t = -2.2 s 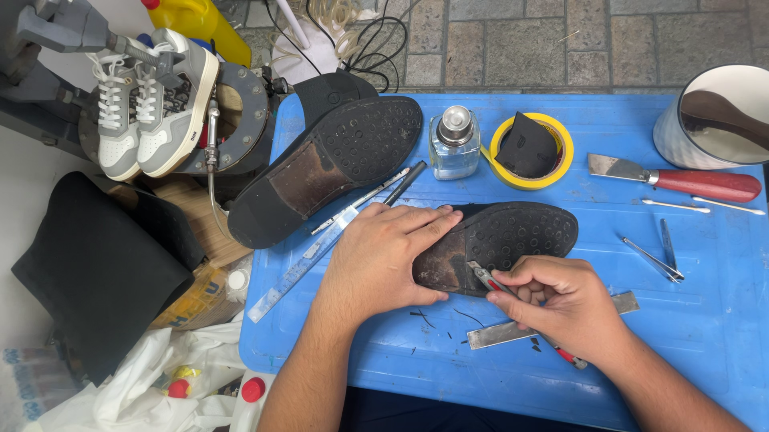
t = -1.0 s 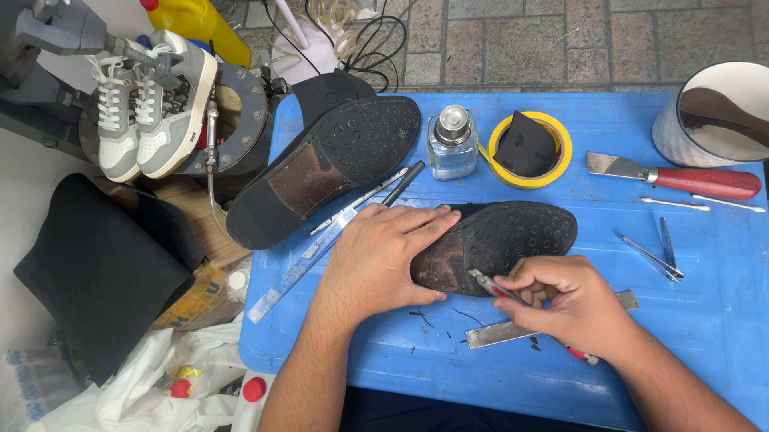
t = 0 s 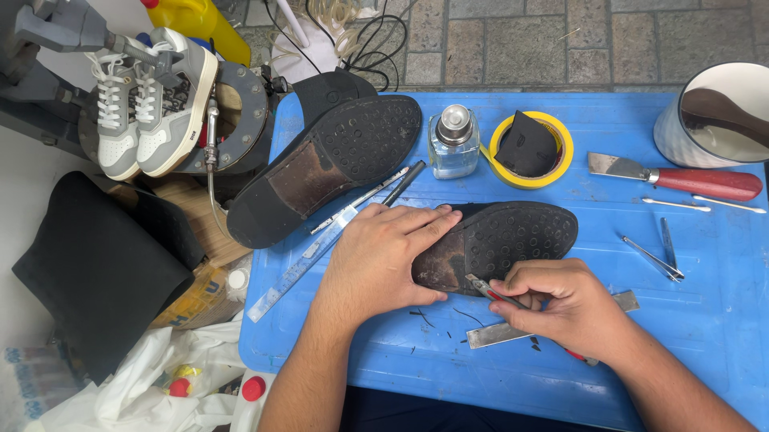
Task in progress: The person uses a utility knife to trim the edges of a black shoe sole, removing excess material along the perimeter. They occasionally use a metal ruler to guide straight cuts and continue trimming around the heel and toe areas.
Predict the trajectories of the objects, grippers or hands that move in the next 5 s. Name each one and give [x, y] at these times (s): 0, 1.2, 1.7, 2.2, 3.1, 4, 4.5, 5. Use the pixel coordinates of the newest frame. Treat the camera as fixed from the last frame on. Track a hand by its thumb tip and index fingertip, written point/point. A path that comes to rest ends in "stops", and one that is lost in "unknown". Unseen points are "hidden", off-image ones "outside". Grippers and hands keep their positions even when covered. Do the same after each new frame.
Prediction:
black leather shoe: [471, 246] [471, 245] [471, 247] [472, 246] [470, 246] [480, 250] [493, 244] [470, 242]
red and grey utility knife: [524, 314] [523, 320] [525, 322] [527, 321] [521, 320] [551, 267] [551, 263] [542, 260]
left hand: [440, 306]/[458, 214] [440, 305]/[457, 212] [440, 307]/[456, 214] [439, 305]/[458, 214] [449, 303]/[456, 213] [454, 291]/[463, 282] [478, 264]/[475, 247] [447, 264]/[443, 219]
right hand: [496, 313]/[496, 298] [494, 314]/[495, 301] [499, 318]/[505, 309] [500, 317]/[513, 311] [494, 311]/[498, 300] [550, 261]/[547, 242] [540, 261]/[542, 231] [537, 264]/[536, 231]

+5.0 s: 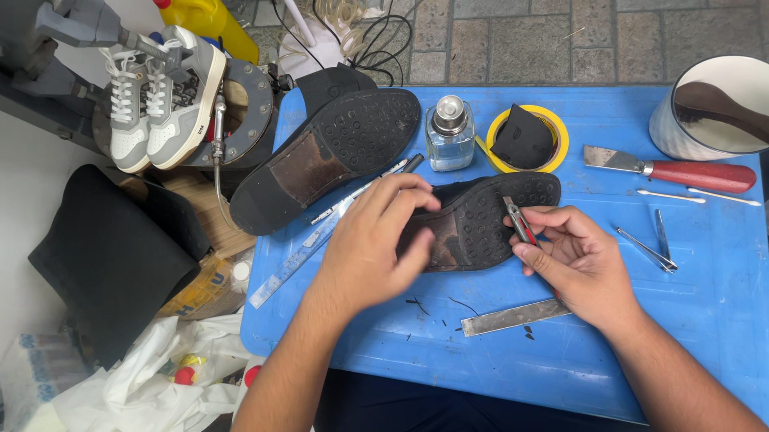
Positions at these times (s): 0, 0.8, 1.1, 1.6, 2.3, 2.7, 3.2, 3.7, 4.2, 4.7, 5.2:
black leather shoe: [457, 226] [454, 235] [454, 235] [453, 237] [454, 237] [455, 236] [454, 237] [454, 237] [454, 237] [452, 240] [450, 249]
red and grey utility knife: [531, 247] [517, 293] [514, 308] [506, 318] [507, 318] [510, 317] [502, 322] [503, 324] [506, 322] [516, 300] [515, 278]
left hand: [434, 248]/[430, 203] [437, 296]/[440, 199] [436, 294]/[440, 198] [434, 294]/[439, 201] [433, 296]/[438, 202] [434, 294]/[438, 199] [435, 294]/[437, 198] [436, 294]/[438, 198] [436, 295]/[439, 198] [460, 287]/[436, 202] [441, 302]/[432, 206]
right hand: [526, 251]/[525, 219] [496, 297]/[488, 269] [489, 309]/[483, 287] [479, 310]/[477, 298] [480, 314]/[488, 310] [485, 317]/[484, 295] [475, 312]/[477, 299] [477, 315]/[478, 299] [477, 317]/[485, 308] [502, 290]/[509, 258] [518, 273]/[510, 241]

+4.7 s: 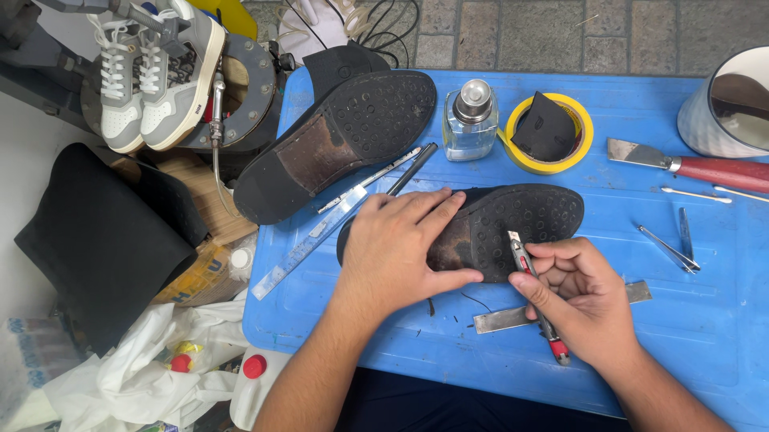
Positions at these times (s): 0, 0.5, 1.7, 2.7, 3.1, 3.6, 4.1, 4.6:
red and grey utility knife: [537, 296] [535, 273] [540, 320] [516, 327] stops
left hand: [481, 282]/[458, 193] [458, 296]/[456, 196] [461, 299]/[451, 206] stops
right hand: [522, 285]/[530, 253] [538, 269]/[531, 235] [511, 299]/[523, 274] [484, 298]/[498, 289] [483, 300]/[496, 291] [484, 304]/[496, 294] [492, 302]/[507, 294] [486, 298]/[503, 290]

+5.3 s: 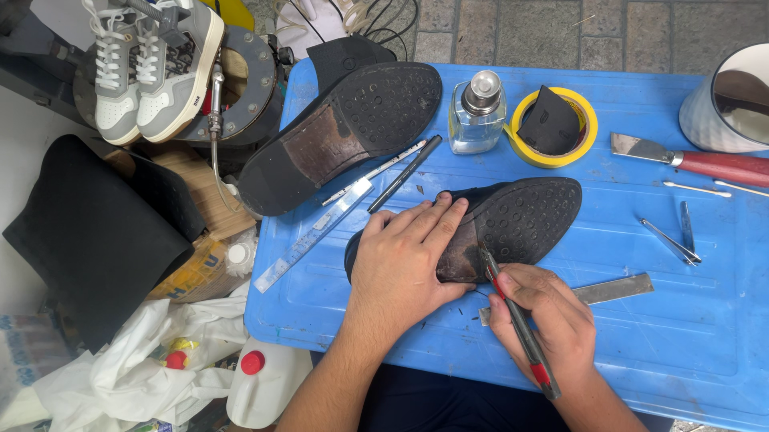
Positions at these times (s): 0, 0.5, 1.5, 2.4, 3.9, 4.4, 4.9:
red and grey utility knife: [518, 320] [517, 324] [516, 327] [514, 331] [554, 296] [534, 291] [532, 292]
left hand: [469, 291]/[459, 200] [468, 292]/[459, 201] [468, 291]/[460, 200] [468, 292]/[460, 199] [468, 305]/[467, 206] stops
right hand: [489, 294]/[504, 284] [486, 297]/[502, 290] [488, 303]/[500, 291] [488, 307]/[501, 292] [554, 286]/[528, 260] [528, 294]/[507, 263] [527, 296]/[508, 265]

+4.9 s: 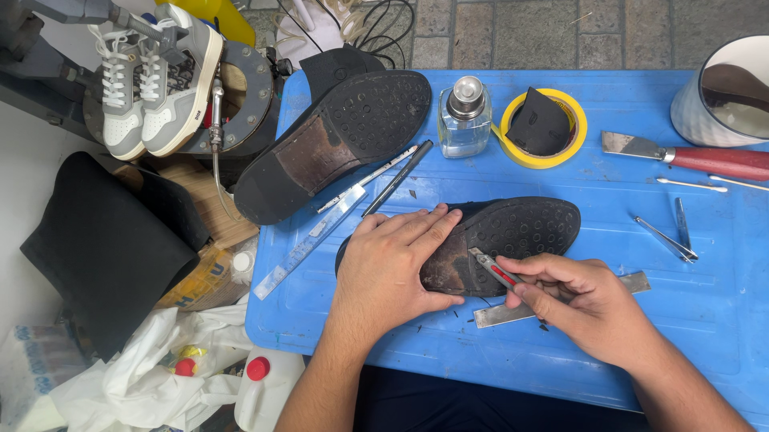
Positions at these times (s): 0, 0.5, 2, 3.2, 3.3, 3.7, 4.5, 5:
red and grey utility knife: [529, 292] [529, 293] [528, 295] [526, 221] [525, 211] [527, 208] [529, 213] [534, 207]
right hand: [523, 296]/[503, 265] [524, 298]/[503, 269] [520, 298]/[502, 274] [533, 218]/[530, 180] [530, 206]/[525, 171] [531, 202]/[528, 167] [532, 209]/[528, 171] [540, 205]/[531, 178]

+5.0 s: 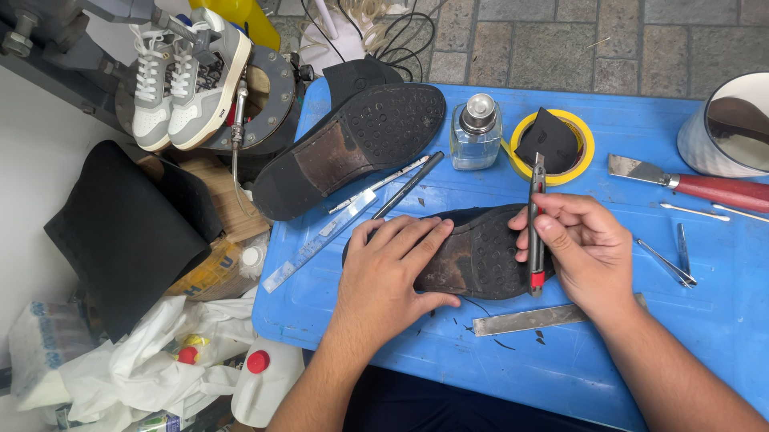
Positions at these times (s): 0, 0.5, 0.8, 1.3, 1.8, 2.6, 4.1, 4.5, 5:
black leather shoe: [461, 253] [463, 243] [462, 244] [473, 241] [472, 250] [471, 262] [471, 255] [470, 256] [472, 264]
red and grey utility knife: [537, 224] [589, 229] [588, 253] [570, 339] [561, 348] [566, 355] [559, 364] [546, 368] [586, 358]
left hand: [460, 310]/[447, 222] [456, 301]/[448, 208] [457, 301]/[447, 208] [460, 297]/[448, 206] [463, 313]/[447, 217] [465, 331]/[445, 234] [472, 319]/[445, 227] [470, 321]/[443, 228] [465, 328]/[448, 232]
right hand: [543, 222]/[536, 196] [567, 232]/[569, 198] [563, 239]/[553, 230] [548, 330]/[543, 286] [525, 321]/[531, 306] [520, 327]/[524, 316] [516, 332]/[524, 320] [509, 335]/[519, 321] [541, 333]/[543, 316]

